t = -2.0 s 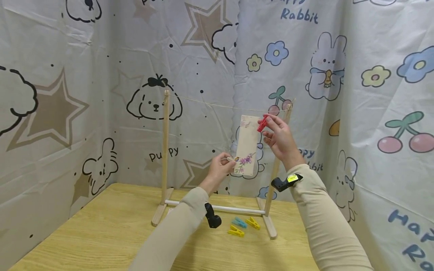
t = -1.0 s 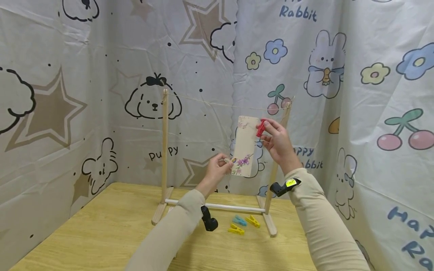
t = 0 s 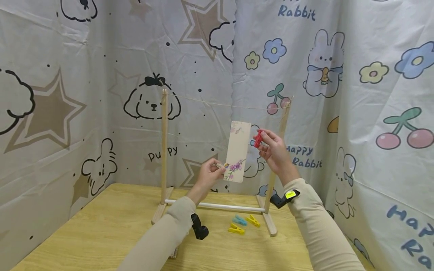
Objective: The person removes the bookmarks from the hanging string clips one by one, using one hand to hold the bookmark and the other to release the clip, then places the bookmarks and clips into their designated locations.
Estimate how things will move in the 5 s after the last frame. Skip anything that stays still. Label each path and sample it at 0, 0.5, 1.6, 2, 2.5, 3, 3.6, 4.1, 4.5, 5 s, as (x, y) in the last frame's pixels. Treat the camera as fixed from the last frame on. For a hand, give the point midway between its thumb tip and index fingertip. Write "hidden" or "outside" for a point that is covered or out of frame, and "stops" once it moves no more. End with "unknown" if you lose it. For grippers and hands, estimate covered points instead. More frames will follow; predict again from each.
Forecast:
cream bookmark with purple flowers: (237, 151) (233, 155) (224, 164) (222, 169) (215, 177) (207, 186) (202, 191) (197, 194) (189, 196) (179, 200)
red clothespin: (258, 139) (254, 149) (252, 160) (252, 167) (248, 175) (248, 185) (243, 192) (244, 200) (249, 204) (253, 210)
left hand: (224, 167) (219, 171) (211, 180) (210, 185) (204, 192) (195, 202) (191, 207) (184, 210) (178, 210) (166, 213)
right hand: (258, 131) (254, 140) (250, 152) (251, 159) (247, 165) (247, 177) (242, 183) (243, 190) (246, 194) (250, 200)

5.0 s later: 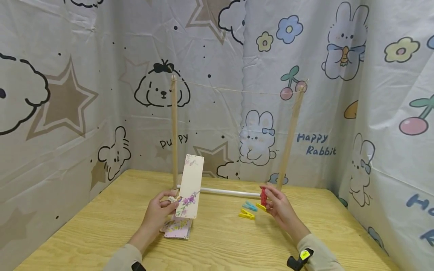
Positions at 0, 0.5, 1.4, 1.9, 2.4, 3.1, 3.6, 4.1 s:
cream bookmark with purple flowers: (191, 186) (187, 196) (183, 205) (182, 211) (181, 212) (182, 214) stops
red clothespin: (264, 196) (266, 202) (267, 210) (266, 212) stops
left hand: (179, 197) (173, 206) (169, 210) (170, 212) (170, 213) (170, 216) (169, 219) (169, 222)
right hand: (261, 186) (261, 192) (257, 207) (257, 211) stops

